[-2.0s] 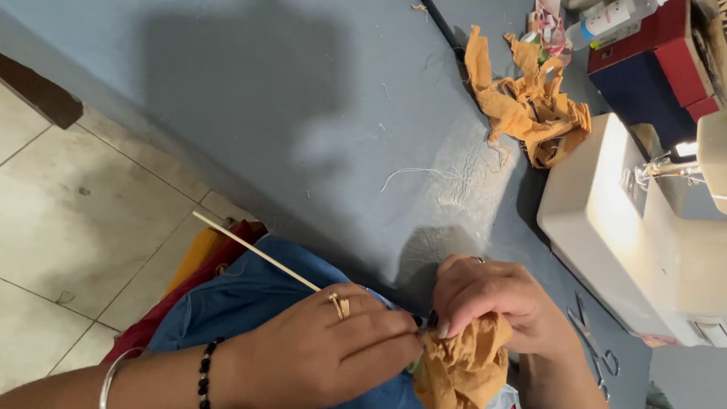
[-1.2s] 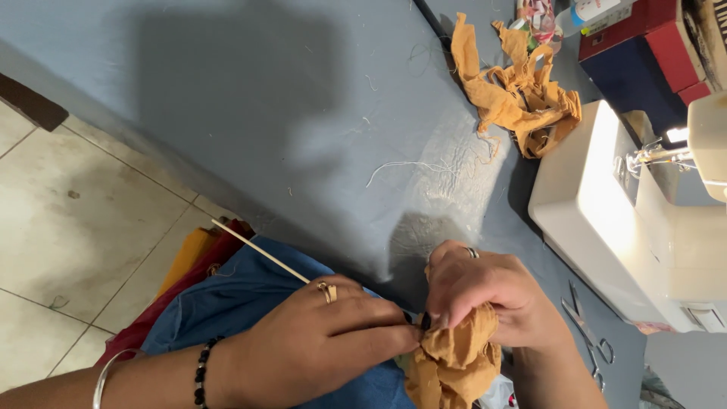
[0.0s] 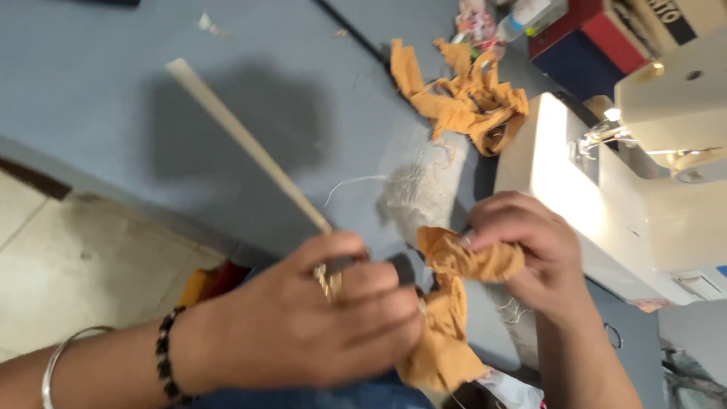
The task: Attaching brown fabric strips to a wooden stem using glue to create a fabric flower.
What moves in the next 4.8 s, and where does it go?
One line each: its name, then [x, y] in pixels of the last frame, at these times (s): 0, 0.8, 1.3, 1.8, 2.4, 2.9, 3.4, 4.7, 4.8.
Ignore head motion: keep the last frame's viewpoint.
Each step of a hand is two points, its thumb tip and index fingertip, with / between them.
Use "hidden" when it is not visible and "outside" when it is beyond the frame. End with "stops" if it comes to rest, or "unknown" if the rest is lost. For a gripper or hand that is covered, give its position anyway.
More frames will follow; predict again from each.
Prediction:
orange fabric flower on wooden stem: [329, 231] [386, 189] [411, 168] [443, 188] [470, 217] [470, 217] [470, 217] [383, 145] [385, 153]
gathered orange fabric strip: [468, 257] [455, 256] [491, 201] [454, 245] [467, 207] [463, 200] [432, 196] stops
clear plastic glue bottle: [525, 15] [525, 15] [525, 15] [525, 15] [525, 15] [525, 15] [525, 15] outside [611, 123]
left hand: [413, 323]/[400, 323] [415, 296]/[418, 270] [398, 263]/[402, 251] [405, 269]/[413, 255] [465, 208]/[476, 143] [448, 166]/[463, 173] [378, 91]/[411, 92] [405, 244]/[394, 240] [413, 255]/[408, 237]
right hand: [489, 263]/[468, 245] [458, 244]/[459, 223] [558, 200]/[560, 183] [514, 261]/[494, 233] [503, 196]/[485, 187] [484, 196]/[492, 177] [517, 160]/[497, 122] [585, 63]/outside [551, 128]/[624, 44]

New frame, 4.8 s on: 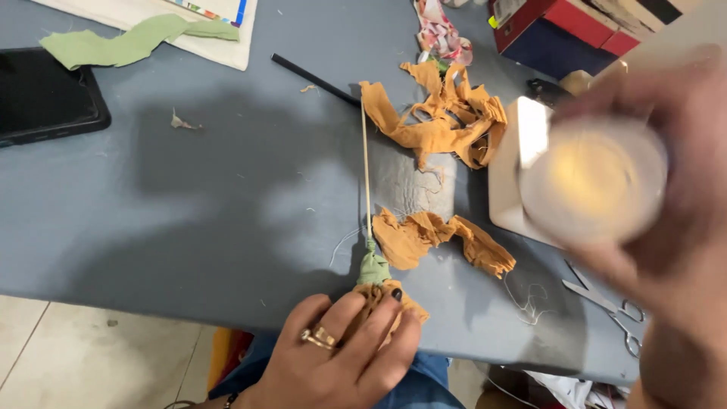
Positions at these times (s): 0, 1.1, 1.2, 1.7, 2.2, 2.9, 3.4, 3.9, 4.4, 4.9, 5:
orange fabric flower on wooden stem: [373, 267] [358, 273] [355, 272] [339, 275] [336, 272] [333, 274] [334, 274] [334, 275] [333, 273] [332, 278] [334, 281]
clear plastic glue bottle: [593, 180] [453, 279] [448, 276] [440, 269] [454, 264] [436, 281] [452, 287] [441, 301] [438, 289] [614, 333] [688, 321]
left hand: [421, 329]/[413, 320] [395, 326]/[389, 331] [396, 326]/[389, 332] [390, 324]/[380, 328] [386, 324]/[379, 326] [383, 322]/[384, 321] [384, 318]/[381, 325] [384, 322]/[381, 326] [382, 320]/[383, 322] [393, 318]/[377, 325] [388, 325]/[376, 329]
right hand: [533, 187]/[591, 104] [502, 340]/[463, 264] [495, 345]/[462, 265] [525, 318]/[466, 256] [512, 264]/[494, 236] [468, 308]/[467, 259] [541, 345]/[487, 257] [487, 320]/[482, 269] [468, 321]/[468, 269] [525, 300]/[517, 238] [573, 287]/[561, 224]

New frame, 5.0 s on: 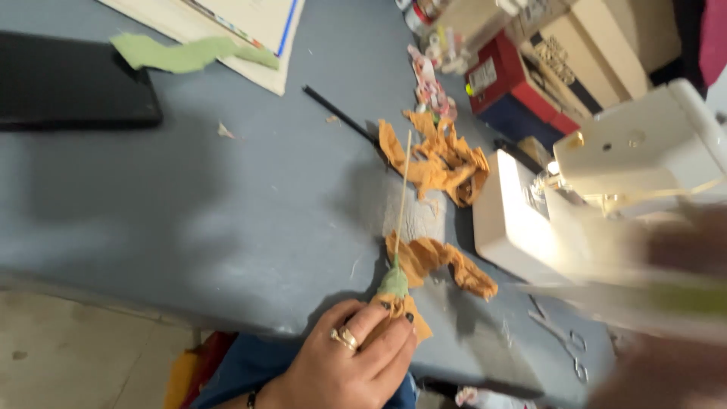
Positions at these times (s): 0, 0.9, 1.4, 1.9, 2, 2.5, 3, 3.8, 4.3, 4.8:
orange fabric flower on wooden stem: [394, 282] [400, 281] [399, 283] [392, 278] [389, 281] [386, 271] stops
clear plastic glue bottle: [670, 301] [637, 331] [627, 340] [571, 316] [547, 298] [479, 259] [473, 260] [469, 261] [476, 260] [456, 259]
left hand: [417, 331]/[403, 337] [423, 342]/[415, 349] [421, 343]/[415, 346] [416, 334]/[410, 334] [414, 332]/[410, 332] [407, 322]/[402, 323] [407, 322]/[403, 322] [407, 321]/[403, 321] stops
right hand: [587, 285]/[568, 242] [627, 321]/[622, 260] [617, 337]/[602, 323] [681, 378]/[606, 294] [642, 325]/[558, 275] [521, 259]/[489, 243] [501, 261]/[480, 247] [492, 268]/[475, 249] [491, 267]/[475, 249] [463, 268]/[454, 248]

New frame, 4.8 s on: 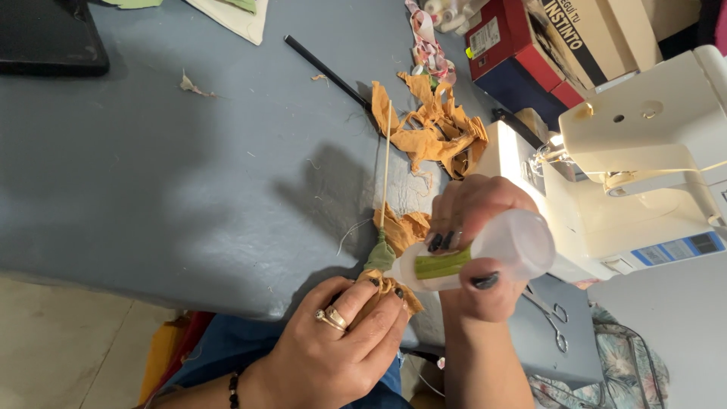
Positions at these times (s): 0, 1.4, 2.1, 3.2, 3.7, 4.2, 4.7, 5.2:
clear plastic glue bottle: [468, 256] [496, 266] [475, 265] [465, 255] [444, 265] [506, 279] [518, 256] [542, 252]
right hand: [482, 272]/[463, 240] [521, 285]/[492, 248] [492, 288]/[472, 253] [457, 276]/[449, 243] [428, 289]/[426, 250] [510, 300]/[489, 255] [539, 268]/[510, 242] [550, 259]/[505, 233]

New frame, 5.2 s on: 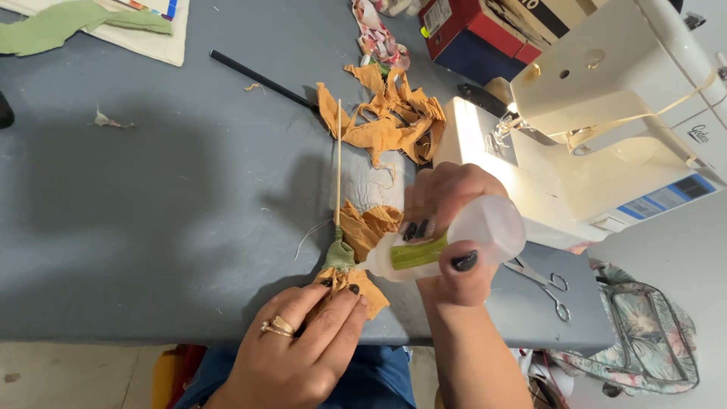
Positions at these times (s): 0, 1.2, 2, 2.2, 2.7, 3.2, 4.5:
orange fabric flower on wooden stem: [338, 253] [350, 267] stops
gathered orange fabric strip: [371, 225] [371, 225] [441, 229] [442, 223] [440, 213] [429, 193] [431, 142]
clear plastic glue bottle: [443, 244] [582, 348] [543, 287] stops
left hand: [360, 311]/[362, 306] [399, 352]/[393, 323] [476, 231]/[496, 219] [554, 246]/[552, 222] [473, 261]/[499, 227] [501, 184]/[476, 216] [288, 149]/[290, 117]
right hand: [447, 252]/[426, 225] [575, 403]/[575, 321] [508, 299]/[539, 219] [507, 245]/[499, 210] [510, 265]/[504, 254] [547, 210]/[457, 157] [477, 132]/[465, 137]

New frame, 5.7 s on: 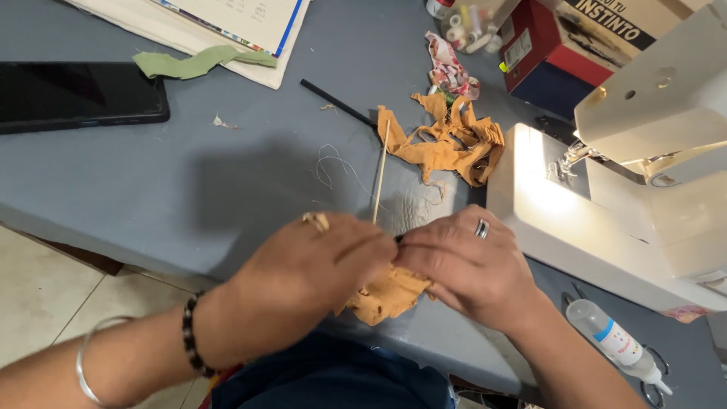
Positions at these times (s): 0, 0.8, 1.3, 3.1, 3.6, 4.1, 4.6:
orange fabric flower on wooden stem: [375, 218] [358, 227] [352, 233] hidden hidden hidden hidden
gathered orange fabric strip: [392, 284] [396, 241] [393, 239] hidden hidden hidden hidden
metal scissors: [647, 373] [647, 373] [647, 373] [647, 373] [612, 332] hidden hidden
left hand: [364, 264]/[386, 253] [353, 296]/[357, 274] [344, 288]/[349, 283] unknown
right hand: [415, 283]/[399, 257] [391, 272]/[375, 267] [388, 283]/[367, 271] [672, 375]/[643, 337] [628, 350]/[638, 336] outside [653, 366]/[649, 325]

